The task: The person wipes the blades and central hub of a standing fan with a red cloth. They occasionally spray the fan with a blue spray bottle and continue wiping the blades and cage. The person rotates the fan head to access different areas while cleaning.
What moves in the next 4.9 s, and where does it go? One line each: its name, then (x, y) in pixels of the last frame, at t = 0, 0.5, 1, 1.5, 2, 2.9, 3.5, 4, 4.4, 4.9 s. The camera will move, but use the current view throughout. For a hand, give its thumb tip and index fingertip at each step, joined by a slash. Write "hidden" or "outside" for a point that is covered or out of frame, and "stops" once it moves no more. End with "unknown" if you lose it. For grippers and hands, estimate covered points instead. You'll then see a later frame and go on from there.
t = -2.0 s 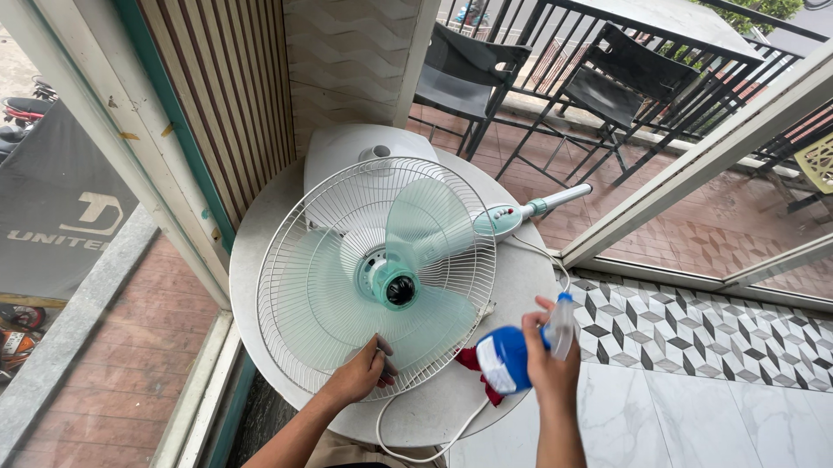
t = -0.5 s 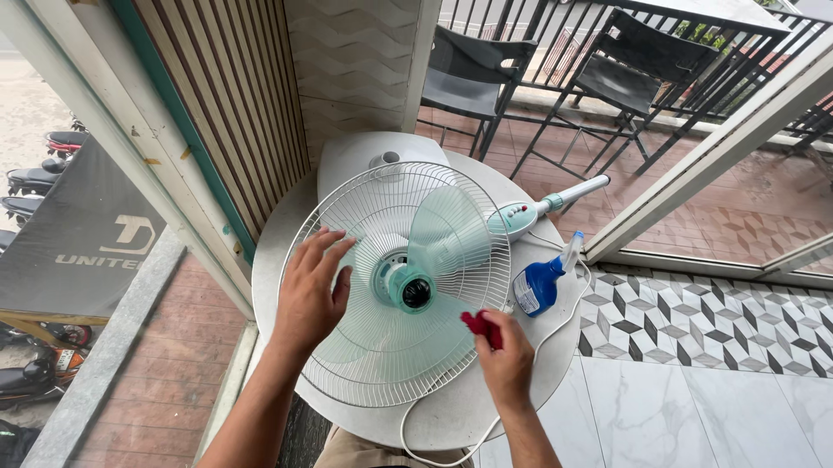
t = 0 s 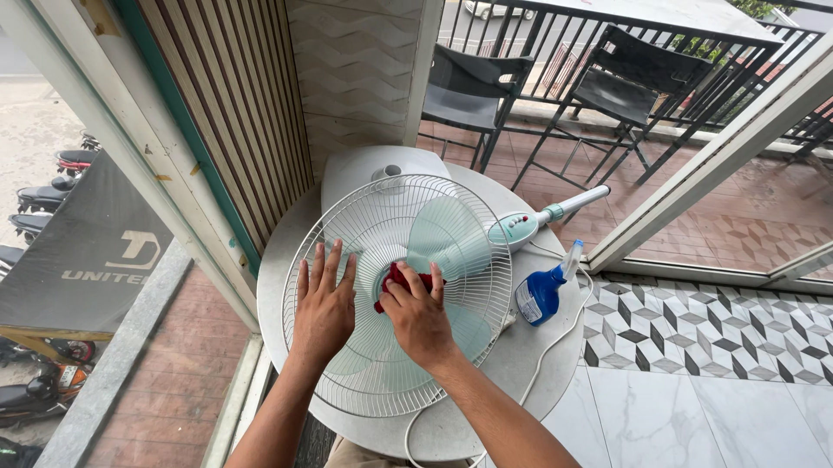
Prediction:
red cloth: (406, 281) (381, 275) (445, 255) (410, 275) (487, 267) (439, 293) (426, 306) (438, 284) (426, 283) (425, 287)
left hand: (346, 287)/(351, 254) (344, 295)/(350, 263) (363, 321)/(345, 284) (364, 326)/(343, 290) (364, 328)/(341, 293) (374, 331)/(364, 291) (388, 291)/(394, 279) (391, 298)/(398, 283) (392, 307)/(404, 275) (398, 321)/(402, 273)
right hand: (383, 303)/(384, 297) (366, 293)/(360, 277) (458, 265)/(452, 246) (417, 287)/(411, 279) (491, 265)/(492, 252) (441, 297)/(445, 288) (417, 324)/(417, 315) (430, 298)/(433, 285) (412, 319)/(413, 289) (413, 313)/(415, 290)

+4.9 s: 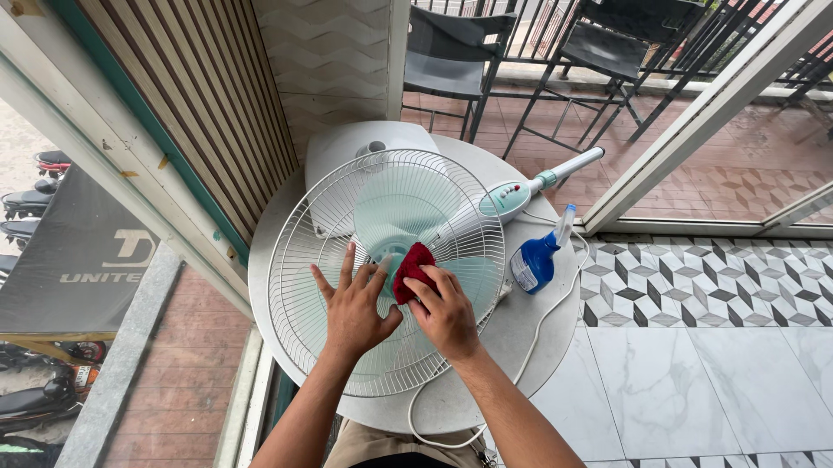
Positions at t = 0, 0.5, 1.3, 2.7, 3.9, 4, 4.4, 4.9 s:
red cloth: (414, 272) (423, 282) (426, 314) (428, 276) (416, 272) (412, 270) (405, 271) (439, 286)
left hand: (390, 309)/(389, 260) (395, 306)/(389, 264) (396, 312)/(387, 269) (393, 305)/(388, 263) (388, 297)/(385, 283) (388, 302)/(385, 288) (402, 302)/(388, 278) (401, 307)/(391, 262)
right hand: (404, 300)/(403, 276) (417, 325)/(407, 298) (445, 315)/(457, 291) (419, 301)/(414, 292) (399, 301)/(396, 287) (401, 300)/(397, 292) (409, 300)/(411, 270) (425, 307)/(429, 285)

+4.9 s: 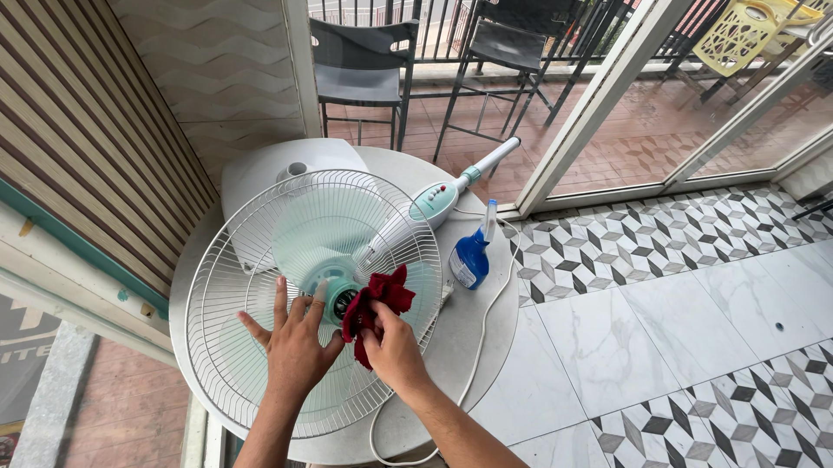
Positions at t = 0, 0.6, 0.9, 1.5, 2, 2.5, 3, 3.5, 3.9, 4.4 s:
red cloth: (376, 304) (363, 326) (367, 310) (342, 341) (342, 312) (435, 322) (340, 289) (343, 295) (351, 290) (351, 292)
right hand: (364, 329)/(366, 305) (345, 357)/(353, 324) (383, 316)/(372, 310) (358, 348)/(351, 338) (368, 290)/(358, 289) (450, 313)/(438, 294) (336, 319)/(328, 299) (342, 316)/(336, 302) stops

